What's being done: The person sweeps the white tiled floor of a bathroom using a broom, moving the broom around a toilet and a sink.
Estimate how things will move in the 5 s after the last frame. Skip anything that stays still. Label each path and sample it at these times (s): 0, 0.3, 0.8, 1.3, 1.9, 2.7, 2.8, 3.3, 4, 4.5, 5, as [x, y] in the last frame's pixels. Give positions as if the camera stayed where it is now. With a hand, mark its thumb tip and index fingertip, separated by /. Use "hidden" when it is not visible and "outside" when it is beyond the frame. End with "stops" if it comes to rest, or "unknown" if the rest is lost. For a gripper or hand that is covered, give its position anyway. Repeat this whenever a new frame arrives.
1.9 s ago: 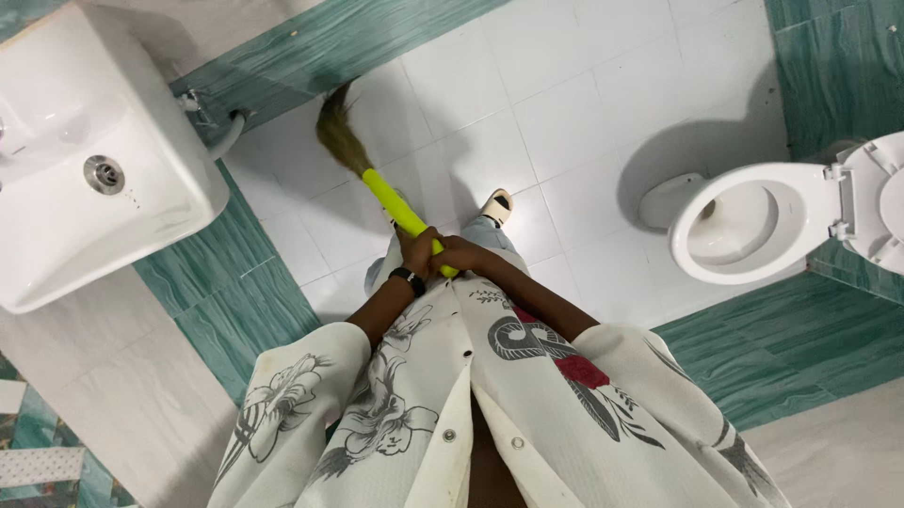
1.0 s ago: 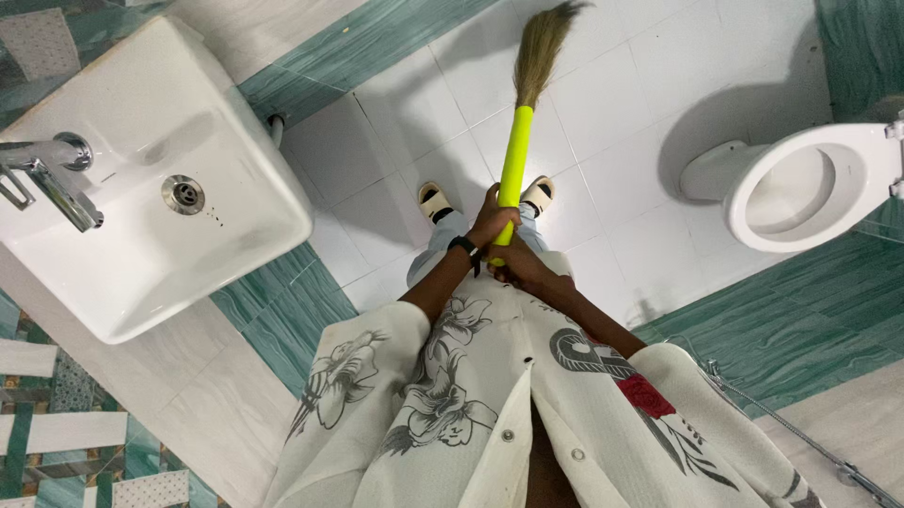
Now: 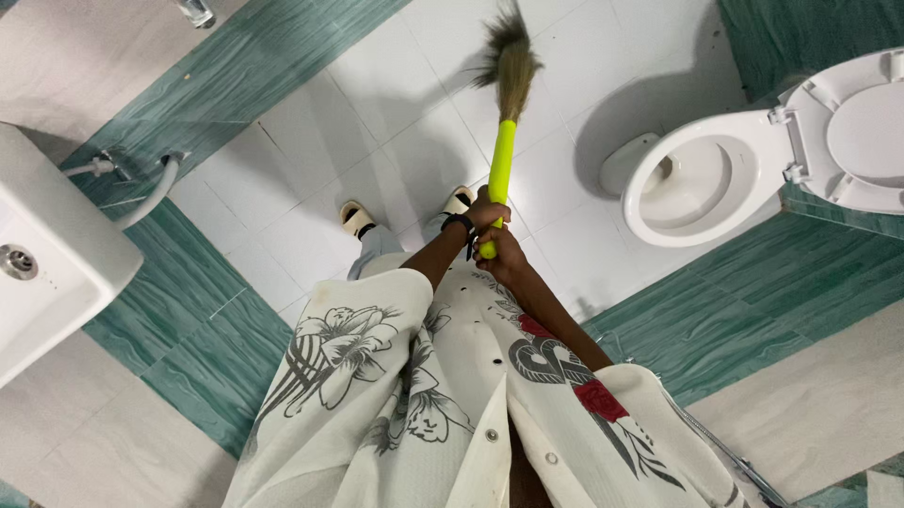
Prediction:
grass broom with neon green handle: [506, 134] [508, 97] [407, 118] outside [505, 116] [572, 111] [514, 143] [446, 229] [541, 147] [579, 214] [646, 128]
left hand: [510, 212]/[500, 198] [499, 199]/[484, 177] [471, 147]/[469, 157] [575, 95]/[560, 89] [562, 156]/[550, 162] [567, 204]/[552, 183] [542, 217]/[531, 207] [514, 238]/[510, 243] [587, 214]/[575, 215] [614, 257]/[604, 249] [644, 218]/[613, 197]
right hand: [482, 238]/[481, 235] [469, 232]/[464, 235] [472, 165]/[471, 175] [553, 110]/[543, 114] [589, 161]/[580, 174] [553, 238]/[549, 245] [536, 251]/[536, 254] [521, 269]/[527, 270] [603, 260]/[598, 242] [626, 268]/[637, 284] [635, 253]/[632, 260]

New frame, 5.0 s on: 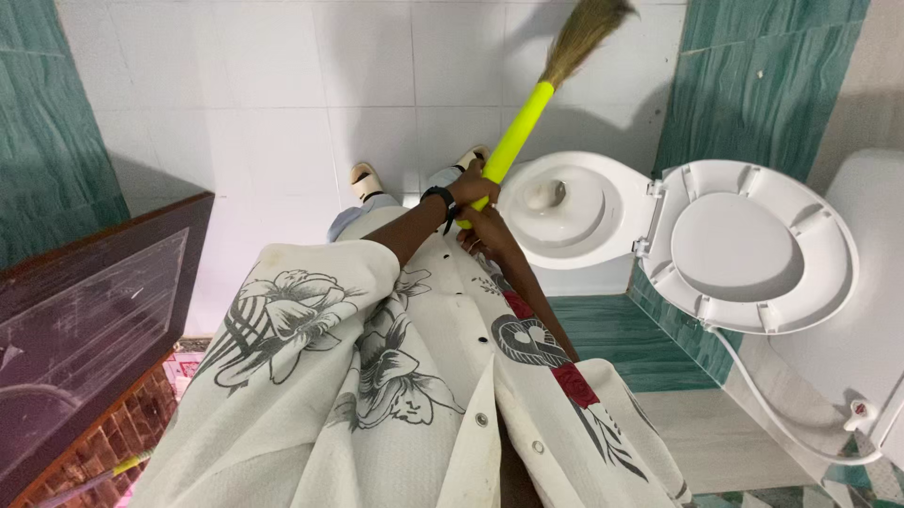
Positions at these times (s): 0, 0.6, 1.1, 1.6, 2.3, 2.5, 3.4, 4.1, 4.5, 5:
grass broom with neon green handle: [535, 103] [277, 179] [194, 90] [195, 148] outside [63, 84] [107, 75] [96, 80] [215, 167] [154, 224]
left hand: [494, 195]/[484, 167] [366, 198]/[370, 205] [282, 124]/[263, 117] [235, 71]/[256, 80] outside/[3, 14] [119, 52]/[132, 57] outside outside [152, 51]/[168, 55] [161, 148]/[159, 148]
right hand: [461, 212]/[458, 221] [365, 222]/[369, 224] [310, 188]/[316, 160] [247, 72]/[236, 48] [48, 37]/[62, 38] [116, 57]/[127, 50] outside/[107, 5] outside/[149, 14] [178, 52]/[184, 70] [158, 140]/[160, 159]

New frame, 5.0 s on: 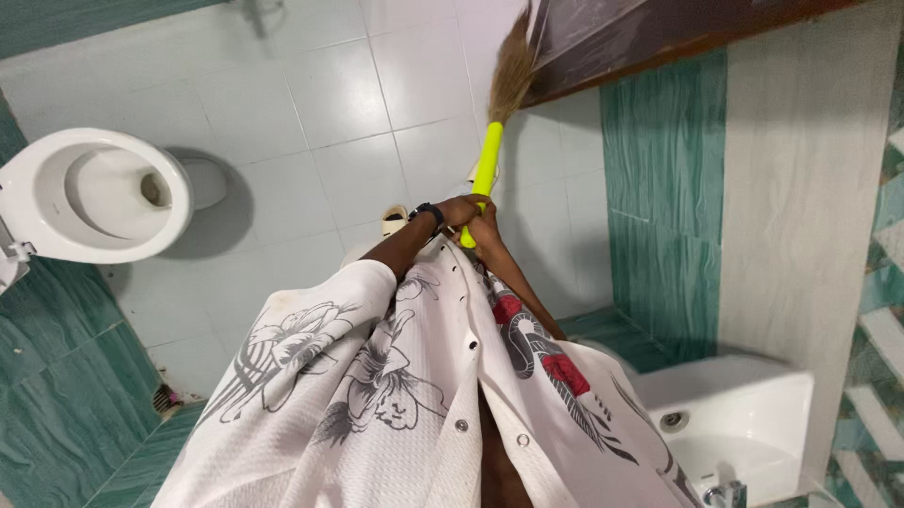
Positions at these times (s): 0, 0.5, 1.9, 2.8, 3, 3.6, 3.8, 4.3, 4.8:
grass broom with neon green handle: [494, 130] [473, 46] [527, 9] [388, 2] [356, 57] [275, 16] [289, 87] [282, 51] [326, 143]
left hand: [477, 209]/[488, 202] [538, 127]/[533, 125] [573, 75]/[567, 74] [466, 51]/[460, 44] [427, 78]/[422, 75] [368, 49]/[373, 46] [368, 66]/[369, 75] [378, 26]/[386, 29] [381, 74]/[383, 80]
right hand: [468, 224]/[480, 199] [530, 164]/[529, 123] [561, 116]/[553, 84] [472, 96]/[459, 84] [427, 109]/[422, 107] [376, 85]/[366, 86] [362, 93]/[357, 97] [396, 46]/[388, 54] [397, 95]/[393, 100]

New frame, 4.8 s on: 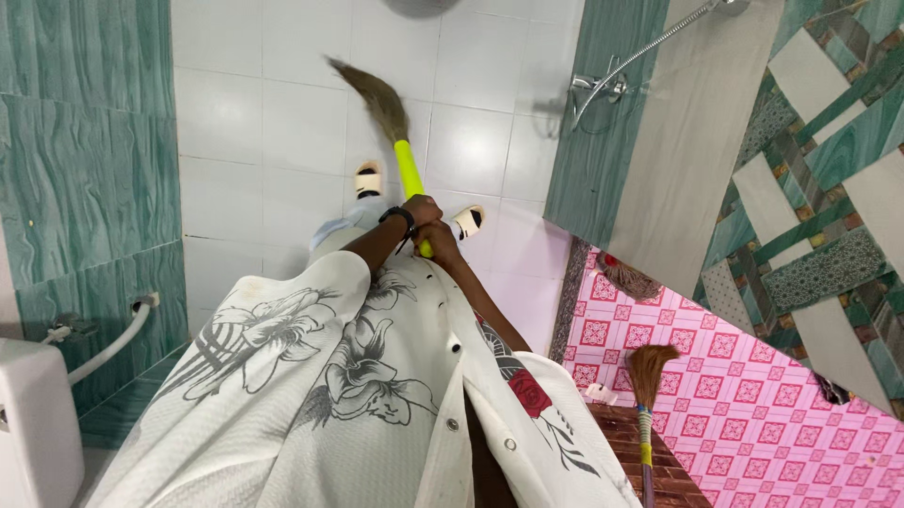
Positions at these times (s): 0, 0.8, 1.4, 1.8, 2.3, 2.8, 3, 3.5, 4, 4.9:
grass broom with neon green handle: [404, 150] [269, 115] [248, 143] outside outside outside outside outside outside outside
left hand: [444, 220]/[441, 218] [330, 172]/[333, 175] [326, 146]/[330, 160] [318, 36]/[318, 25] [293, 1]/[295, 17] outside outside outside outside outside
right hand: [418, 233]/[416, 227] [298, 202]/[297, 196] [297, 168]/[295, 167] [294, 67]/[295, 68] [259, 12]/[262, 16] outside outside outside outside outside

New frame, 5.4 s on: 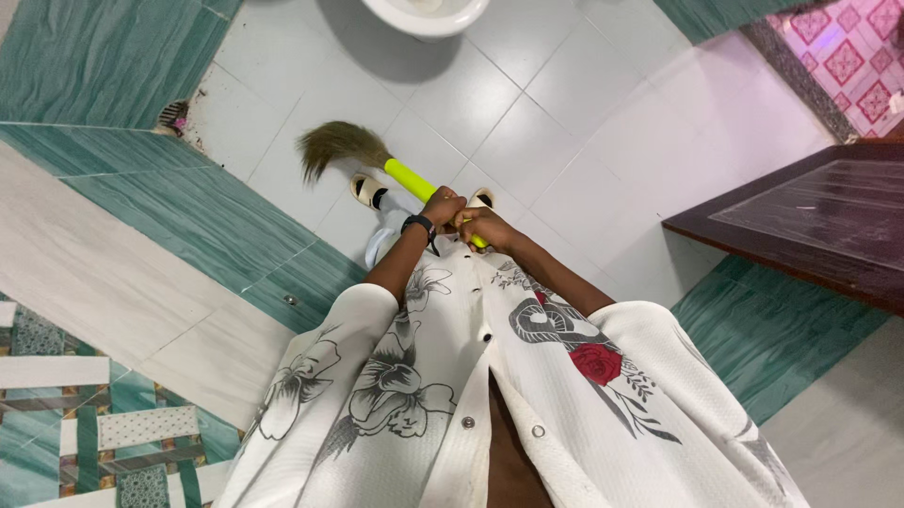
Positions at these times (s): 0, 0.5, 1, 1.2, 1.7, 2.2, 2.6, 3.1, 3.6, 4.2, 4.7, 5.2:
grass broom with neon green handle: [394, 168] [601, 132] [532, 82] [598, 52] outside [645, 27] outside [496, 109] [458, 163] [402, 143] [283, 65] [264, 104]
left hand: [469, 199]/[464, 197] [567, 206]/[573, 201] [557, 163]/[560, 156] [639, 121]/[632, 124] [663, 77]/[656, 77] [746, 64]/[717, 88] [725, 73]/[717, 80] [587, 120]/[585, 127] [518, 142]/[527, 149] [440, 99]/[455, 99] [367, 42]/[368, 45] [329, 94]/[321, 92]
right hand: [464, 237]/[460, 229] [539, 234]/[543, 230] [591, 148]/[588, 143] [654, 143]/[652, 137] [654, 80]/[645, 76] [764, 93]/[757, 91] [726, 80]/[718, 80] [601, 152]/[588, 150] [542, 175]/[540, 176] [461, 113]/[465, 111] [398, 67]/[404, 70] [323, 150]/[327, 144]

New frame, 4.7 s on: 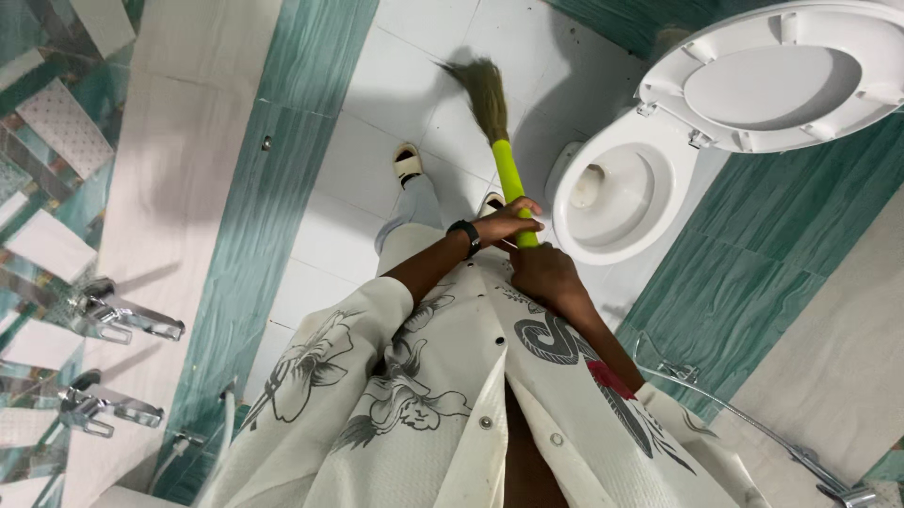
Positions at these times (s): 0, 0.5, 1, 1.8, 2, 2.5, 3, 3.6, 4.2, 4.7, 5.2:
grass broom with neon green handle: [503, 152] [463, 111] [407, 88] [426, 102] [391, 187] [375, 215] [336, 343] [347, 356] [285, 377] [349, 466] [300, 469]
left hand: [535, 228]/[532, 218] [484, 170]/[485, 159] [481, 145]/[472, 135] [503, 136]/[485, 130] [471, 178]/[453, 178] [453, 213]/[453, 213] [396, 273]/[394, 277] [379, 294]/[378, 295] [329, 319]/[327, 321] [327, 401]/[335, 402] [300, 417]/[300, 417]
right hand: [522, 272]/[520, 270] [436, 189]/[441, 187] [471, 182]/[472, 183] [507, 184]/[505, 180] [478, 211]/[480, 209] [470, 270]/[463, 263] [416, 318]/[410, 314] [388, 319]/[389, 316] [358, 349]/[350, 344] [340, 408]/[340, 409] [326, 423]/[324, 424]

